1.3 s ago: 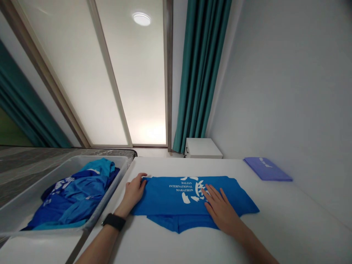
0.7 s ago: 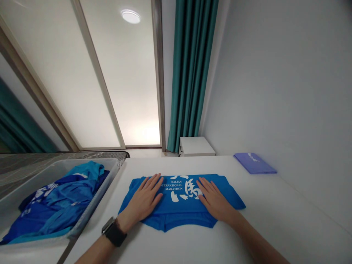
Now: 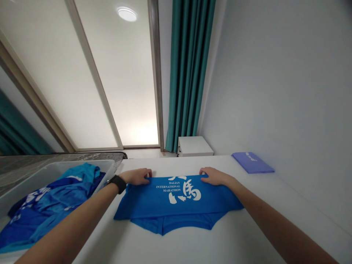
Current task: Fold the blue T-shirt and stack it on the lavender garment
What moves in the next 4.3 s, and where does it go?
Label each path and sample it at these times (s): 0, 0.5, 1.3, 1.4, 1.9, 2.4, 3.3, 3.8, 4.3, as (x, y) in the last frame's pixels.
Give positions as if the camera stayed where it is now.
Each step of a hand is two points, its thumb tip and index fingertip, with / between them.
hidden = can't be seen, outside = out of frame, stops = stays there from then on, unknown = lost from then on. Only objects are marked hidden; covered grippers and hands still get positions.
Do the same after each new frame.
blue T-shirt with white print: (179, 199) (179, 199) (177, 163) (176, 179) (176, 183) (178, 195) stops
left hand: (148, 182)/(151, 179) (143, 186)/(144, 186) (138, 174)/(143, 173) (136, 188)/(142, 187) (132, 201)/(140, 197) (129, 217)/(137, 213) (122, 210)/(127, 208) (116, 216)/(120, 211) (118, 215)/(123, 210)
right hand: (203, 179)/(200, 176) (212, 181)/(210, 180) (217, 169)/(211, 168) (219, 184)/(210, 181) (222, 194)/(214, 191) (231, 207)/(222, 204) (200, 201)/(193, 203) (136, 208)/(127, 213) (133, 221)/(125, 224)

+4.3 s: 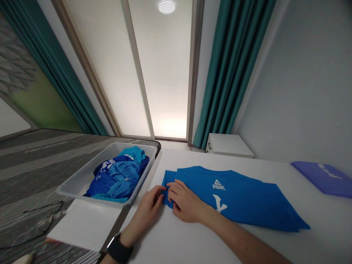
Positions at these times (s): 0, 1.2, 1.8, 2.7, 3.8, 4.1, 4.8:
left hand: (163, 195)/(165, 192) (164, 201)/(163, 205) (165, 193)/(165, 187) (173, 180)/(177, 174) (175, 186)/(176, 184) (174, 186)/(176, 186) (172, 199)/(178, 190)
right hand: (175, 205)/(169, 205) (178, 192)/(173, 187) (175, 193)/(169, 191) (187, 178)/(181, 173) (180, 169)/(180, 170) stops

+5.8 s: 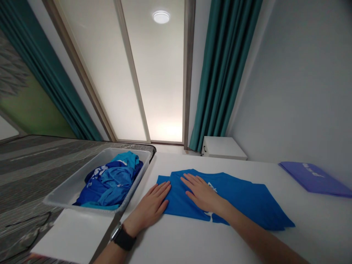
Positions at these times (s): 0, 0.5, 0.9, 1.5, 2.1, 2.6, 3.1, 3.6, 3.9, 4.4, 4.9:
left hand: (167, 201)/(173, 186) (166, 199)/(172, 185) (176, 197)/(179, 181) (175, 197)/(178, 181) (183, 202)/(186, 185) (190, 212)/(198, 199) (217, 209)/(223, 200) (241, 209)/(242, 207) (248, 186)/(253, 185) (248, 187)/(247, 185) (248, 181)/(247, 182)
right hand: (185, 191)/(180, 179) (192, 196)/(187, 182) (220, 199)/(215, 184) (224, 199)/(218, 185) (217, 205)/(212, 188) (218, 206)/(211, 190) (232, 197)/(224, 189) (264, 188)/(255, 189) (271, 201)/(263, 202) (283, 225)/(272, 224) (270, 221)/(273, 225)

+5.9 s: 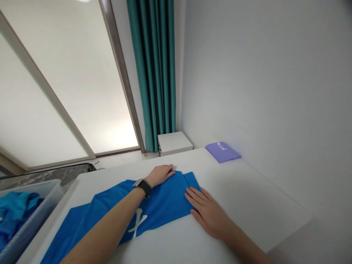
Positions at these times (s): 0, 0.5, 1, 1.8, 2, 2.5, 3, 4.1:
left hand: (175, 173)/(171, 173) (175, 170)/(172, 172) (180, 177)/(181, 176) (178, 174)/(183, 176) (180, 174)/(184, 176) (181, 170)/(183, 173) (181, 171)/(184, 173) (176, 169)/(178, 167)
right hand: (192, 210)/(183, 195) (198, 202)/(189, 192) (197, 204)/(188, 197) (197, 204)/(188, 196) (197, 203)/(188, 196) (197, 204)/(188, 196) (198, 203)/(188, 195) (203, 202)/(190, 198)

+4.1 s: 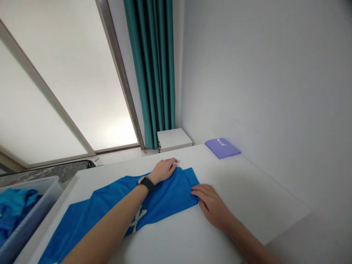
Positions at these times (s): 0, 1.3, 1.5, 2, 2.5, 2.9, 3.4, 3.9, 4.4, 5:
left hand: (176, 165)/(177, 163) (160, 162)/(160, 162) (153, 166)/(154, 166) (108, 187)/(111, 183) (103, 190)/(106, 187) (100, 191)/(105, 186) (98, 190)/(104, 187) (145, 210)/(148, 189) (143, 212)/(144, 190) (112, 206)/(113, 191)
right hand: (203, 197)/(190, 193) (168, 185)/(170, 172) (169, 186)/(171, 172) (169, 186)/(172, 172) (170, 185)/(172, 172) (170, 181)/(171, 171) (166, 182)/(169, 170) (148, 201)/(145, 186) (157, 192)/(159, 177) (169, 183)/(171, 172)

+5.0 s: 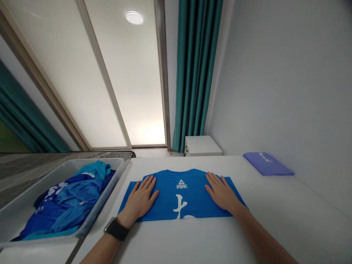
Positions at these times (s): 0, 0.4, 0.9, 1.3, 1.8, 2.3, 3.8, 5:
left hand: (157, 191)/(157, 179) (143, 180)/(142, 181) (145, 179)/(143, 181) (145, 177)/(144, 177) (147, 180)/(148, 179) (142, 182)/(145, 179) (143, 180)/(146, 180) (145, 179)/(145, 181)
right hand: (205, 185)/(205, 175) (223, 174)/(220, 175) (218, 176)/(219, 178) (218, 174)/(217, 172) (216, 177)/(211, 177) (221, 179)/(215, 176) (216, 177)/(214, 179) (216, 174)/(216, 176)

